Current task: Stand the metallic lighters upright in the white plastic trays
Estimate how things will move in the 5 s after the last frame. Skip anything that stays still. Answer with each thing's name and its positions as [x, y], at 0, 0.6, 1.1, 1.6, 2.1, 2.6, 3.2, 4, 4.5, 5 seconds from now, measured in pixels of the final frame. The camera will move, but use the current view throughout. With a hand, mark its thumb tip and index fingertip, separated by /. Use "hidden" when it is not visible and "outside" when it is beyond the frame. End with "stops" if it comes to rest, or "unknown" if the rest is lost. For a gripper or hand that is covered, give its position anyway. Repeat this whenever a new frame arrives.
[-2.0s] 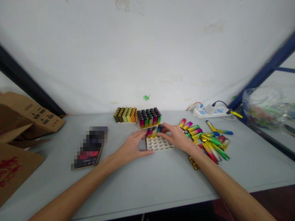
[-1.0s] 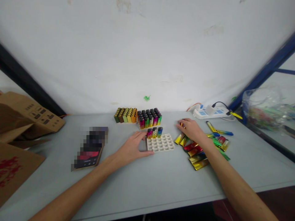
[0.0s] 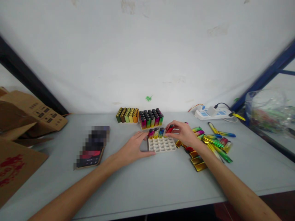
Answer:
magenta and gold lighter: [188, 125] [188, 125] [188, 125] [183, 126] [172, 126] [172, 130] stops
silver and gold lighter: [180, 141] [180, 141] [180, 141] [180, 141] [180, 141] [180, 141] [180, 141] [179, 143] [173, 130] [153, 139]
right hand: [165, 135]/[167, 130] [163, 136]/[167, 132] [168, 137]/[168, 131] [183, 127]/[182, 121] [173, 127]/[173, 123] [172, 131]/[171, 127] [181, 127]/[183, 123] [174, 131]/[176, 133] [172, 125]/[173, 126] [154, 141]/[152, 137]

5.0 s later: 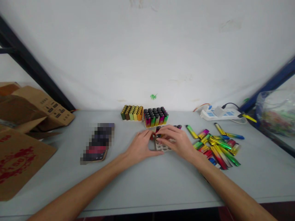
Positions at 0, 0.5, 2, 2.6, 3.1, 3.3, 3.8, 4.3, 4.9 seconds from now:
green and gold lighter: [192, 131] [192, 131] [192, 131] [186, 126] [185, 119] [180, 126] [163, 134] stops
right hand: [159, 139]/[157, 135] [160, 136]/[162, 132] [162, 132]/[164, 128] [185, 127]/[183, 124] [182, 122]/[185, 115] [178, 127]/[180, 118] [168, 135]/[165, 131] [168, 135]/[163, 130] [204, 133]/[202, 130]

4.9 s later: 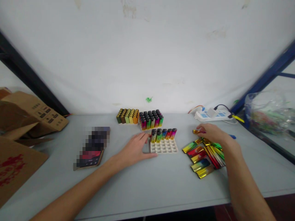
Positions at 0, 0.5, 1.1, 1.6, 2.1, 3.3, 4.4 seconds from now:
magenta and gold lighter: [197, 131] [184, 119] [177, 127] [165, 134] [164, 135] stops
silver and gold lighter: [212, 130] [212, 130] [212, 130] [212, 130] [212, 130] [184, 121] [170, 135]
right hand: [199, 134]/[197, 132] [187, 121]/[182, 118] [175, 131]/[176, 124] [165, 136]/[164, 133] [166, 135]/[165, 131] [182, 124]/[185, 121] [170, 138]/[173, 135]

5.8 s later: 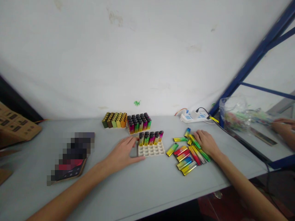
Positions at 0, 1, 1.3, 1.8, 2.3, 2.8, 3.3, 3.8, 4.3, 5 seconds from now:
blue and gold lighter: hidden [165, 126] [164, 126] [171, 123] [162, 136] [164, 136] [168, 138] [173, 131] [171, 126] [163, 137]
right hand: [194, 135]/[194, 136] [165, 128]/[162, 122] [163, 130]/[159, 124] [166, 127]/[171, 121] [160, 140]/[160, 130] [164, 135]/[163, 131] [168, 133]/[172, 138] [173, 130]/[174, 126] [170, 126]/[167, 121] [167, 138]/[163, 133]

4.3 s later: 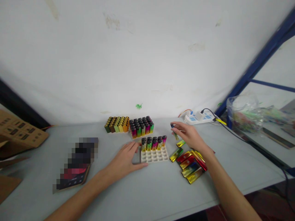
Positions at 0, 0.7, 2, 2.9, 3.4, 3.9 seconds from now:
blue and gold lighter: [174, 130] [167, 142] stops
right hand: [174, 130]/[171, 125] [170, 143]/[166, 138] [180, 126]/[181, 116] [180, 128]/[180, 120] [180, 126]/[182, 123] [182, 125]/[188, 124]

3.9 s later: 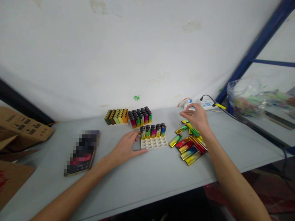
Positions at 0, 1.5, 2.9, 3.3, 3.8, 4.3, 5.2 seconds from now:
blue and gold lighter: [185, 122] [178, 112] [145, 133] stops
green and gold lighter: [182, 130] [182, 130] [182, 130] [182, 130] [182, 130] [182, 130] [153, 117]
right hand: [180, 113]/[186, 111] [180, 114]/[181, 111] [146, 136]/[143, 132] [145, 137]/[143, 137] [146, 135]/[140, 131] [184, 122]/[181, 121] [156, 119]/[156, 115]

